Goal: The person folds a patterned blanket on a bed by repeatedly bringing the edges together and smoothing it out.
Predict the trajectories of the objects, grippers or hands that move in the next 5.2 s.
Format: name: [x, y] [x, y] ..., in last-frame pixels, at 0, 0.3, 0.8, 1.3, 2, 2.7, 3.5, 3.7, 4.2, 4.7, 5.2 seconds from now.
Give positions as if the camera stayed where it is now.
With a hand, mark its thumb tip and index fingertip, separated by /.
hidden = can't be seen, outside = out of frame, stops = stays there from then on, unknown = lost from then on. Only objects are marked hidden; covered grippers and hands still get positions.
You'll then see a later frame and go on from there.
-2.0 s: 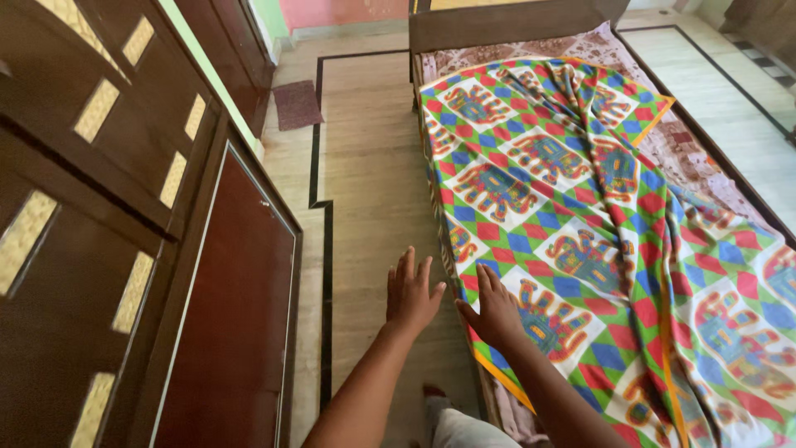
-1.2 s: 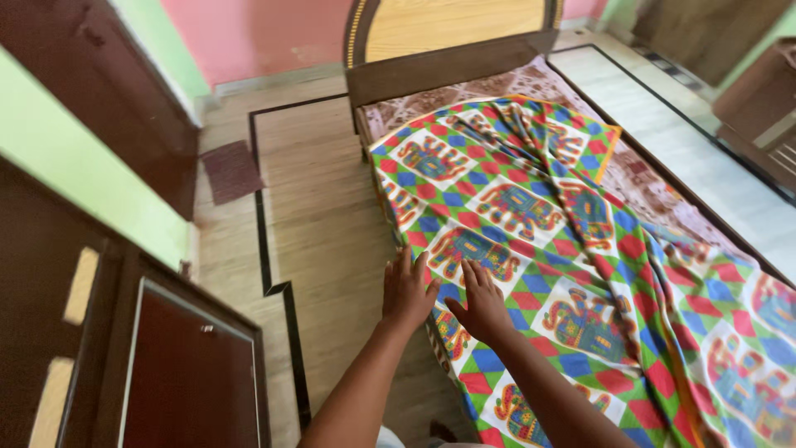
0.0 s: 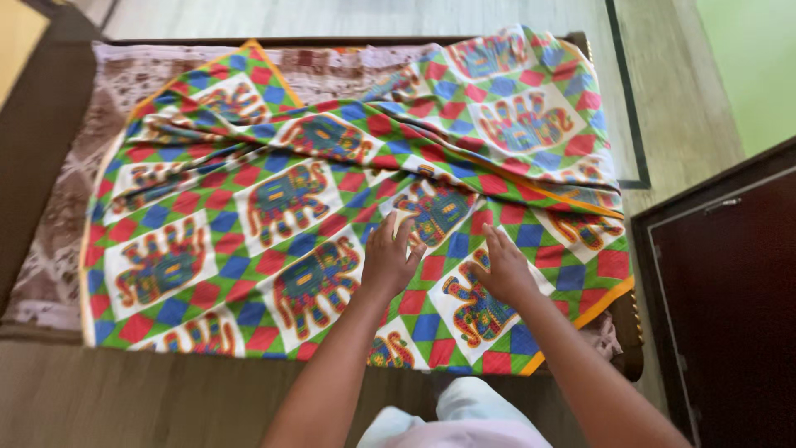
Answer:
colorful elephant-patterned blanket: [367, 205] [367, 205] [367, 205] [419, 206] [430, 214] [432, 219] [412, 243] [408, 244] [398, 247] [384, 257] [390, 266]
left hand: [423, 246]/[410, 218] [450, 204]/[440, 180] [465, 187]/[462, 166] [477, 190]/[476, 170] [490, 203]/[491, 180] [427, 208]/[432, 202] [385, 290]/[381, 291] [420, 291]/[415, 288] [418, 360]/[404, 322] [377, 381]/[375, 379] [361, 398]/[357, 388]
right hand: [470, 267]/[489, 226] [485, 224]/[498, 190] [488, 199]/[499, 170] [510, 200]/[515, 175] [514, 191]/[517, 190] [530, 259]/[529, 245] [526, 282]/[519, 267] [473, 309]/[466, 278] [473, 346]/[478, 335] [520, 383]/[517, 379] [555, 378]/[550, 362]

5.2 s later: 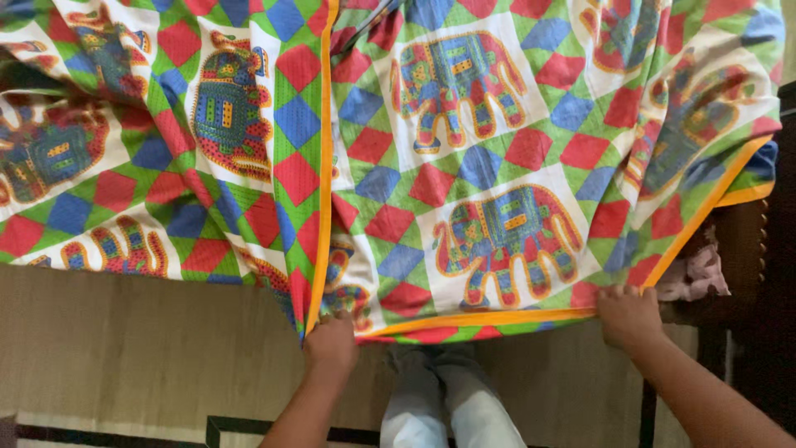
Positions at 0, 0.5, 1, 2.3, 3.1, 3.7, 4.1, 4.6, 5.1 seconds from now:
colorful elephant-patterned blanket: [386, 156] [396, 157] [428, 154] [432, 166] [294, 186] [235, 208] [249, 210] [233, 189] [220, 161]
left hand: [344, 330]/[338, 318] [343, 344]/[332, 316] [497, 306]/[488, 265] [340, 227]/[320, 197] [307, 265]/[307, 264] [155, 292]/[152, 281] [91, 339]/[105, 327] [194, 276]/[152, 253] [162, 230]/[144, 212]
right hand: [610, 316]/[605, 294] [687, 234]/[715, 220] [682, 184]/[677, 184] [440, 284]/[447, 252] [285, 224]/[307, 209] [180, 328]/[160, 316] [187, 288]/[190, 248] [203, 265]/[220, 266] [201, 250]/[204, 252]

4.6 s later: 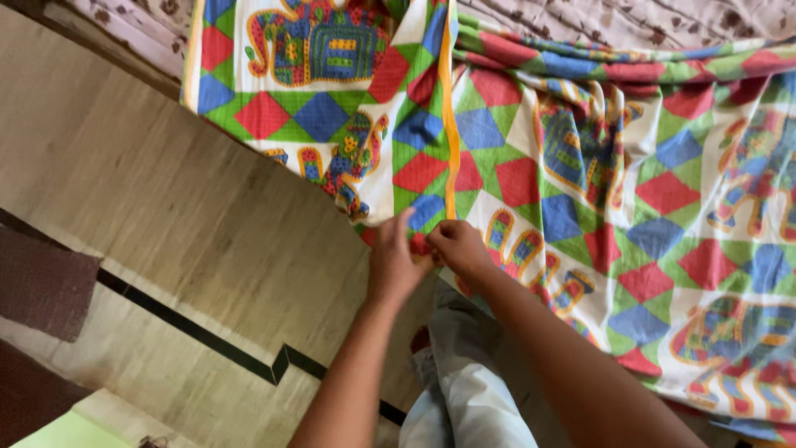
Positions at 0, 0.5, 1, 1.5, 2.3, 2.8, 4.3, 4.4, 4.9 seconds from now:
colorful elephant-patterned blanket: [516, 180] [520, 146] [472, 137] [426, 117] [419, 125] [408, 91] outside outside outside
left hand: [428, 249]/[406, 209] [433, 192]/[417, 163] [405, 171]/[392, 171] [323, 132]/[336, 135] [227, 96]/[207, 81] [228, 48]/[223, 50] outside outside outside
right hand: [429, 236]/[435, 242] [429, 219]/[424, 220] [431, 162]/[470, 148] [330, 122]/[306, 131] [305, 120]/[328, 99] [295, 58]/[314, 35] outside outside outside

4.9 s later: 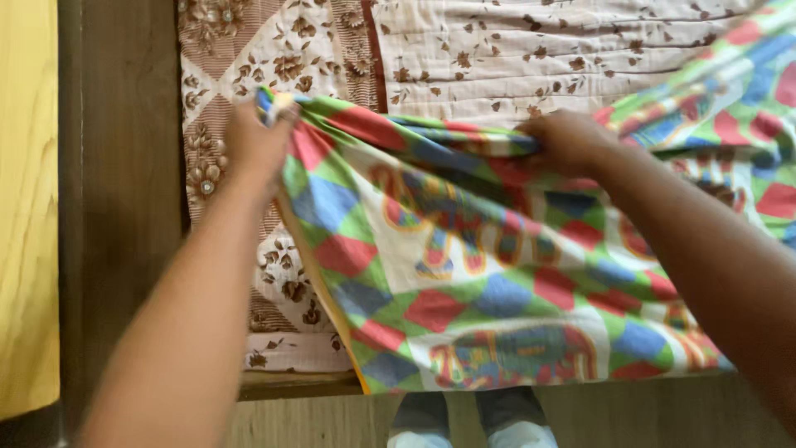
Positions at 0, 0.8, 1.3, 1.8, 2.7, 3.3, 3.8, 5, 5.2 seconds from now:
colorful elephant-patterned blanket: [560, 243] [502, 208] [490, 205] [498, 207] [501, 201] [513, 203] [516, 221] stops
left hand: [295, 113]/[287, 112] [285, 154]/[214, 136] [282, 224]/[273, 228] [302, 200]/[303, 199] [364, 317]/[351, 264] [416, 341]/[422, 311] [435, 345]/[427, 319] [416, 395]/[387, 385] [363, 369]/[341, 379]
right hand: [519, 170]/[523, 147] [489, 162]/[509, 109] [475, 247]/[495, 205] [481, 238]/[502, 195] [468, 325]/[466, 290] [488, 347]/[486, 325] [513, 329]/[511, 319] [564, 388]/[555, 381] [563, 389]/[559, 376]

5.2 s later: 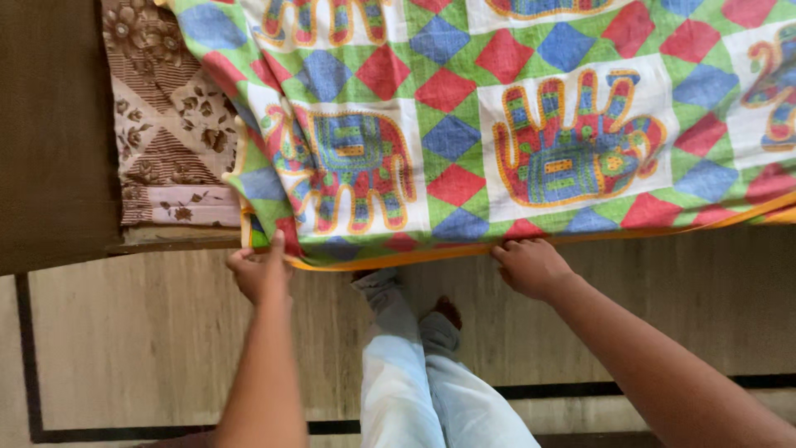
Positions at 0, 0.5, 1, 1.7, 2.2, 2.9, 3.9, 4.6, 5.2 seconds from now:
colorful elephant-patterned blanket: [491, 124] [481, 122] [484, 108] [484, 108] [470, 98] [469, 85] [445, 80] [472, 91] [491, 95]
left hand: [287, 232]/[266, 242] [276, 294]/[281, 302] [264, 143]/[237, 126] outside outside outside outside [383, 205]/[376, 156] [402, 223]/[397, 191]
right hand: [504, 270]/[502, 258] [507, 272]/[509, 248] [488, 193]/[487, 177] outside outside outside outside [420, 192]/[407, 174] [449, 231]/[448, 217]

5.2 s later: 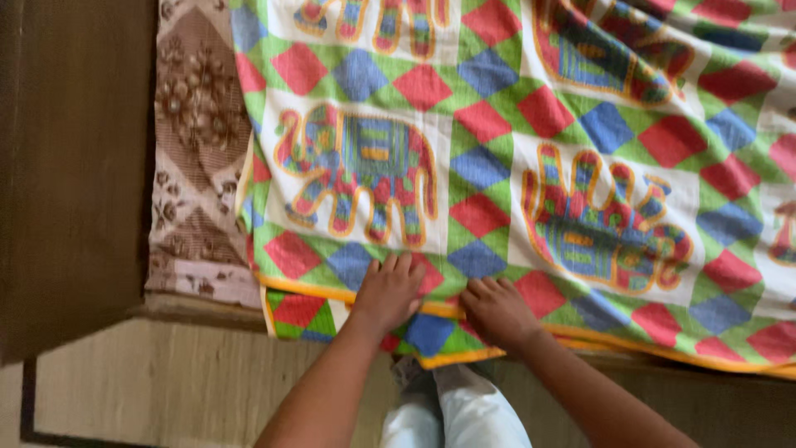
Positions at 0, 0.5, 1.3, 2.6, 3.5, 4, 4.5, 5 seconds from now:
colorful elephant-patterned blanket: [516, 174] [516, 209] [514, 208] [503, 207] [669, 144] stops
left hand: [417, 303]/[415, 271] [421, 311]/[420, 291] [427, 317]/[425, 309] [343, 380]/[343, 361] [470, 369]/[460, 312] outside/[757, 370] outside outside
right hand: [462, 318]/[463, 304] [470, 316]/[472, 310] [462, 325]/[464, 318] [508, 385]/[498, 372] [564, 380]/[614, 324] outside outside outside

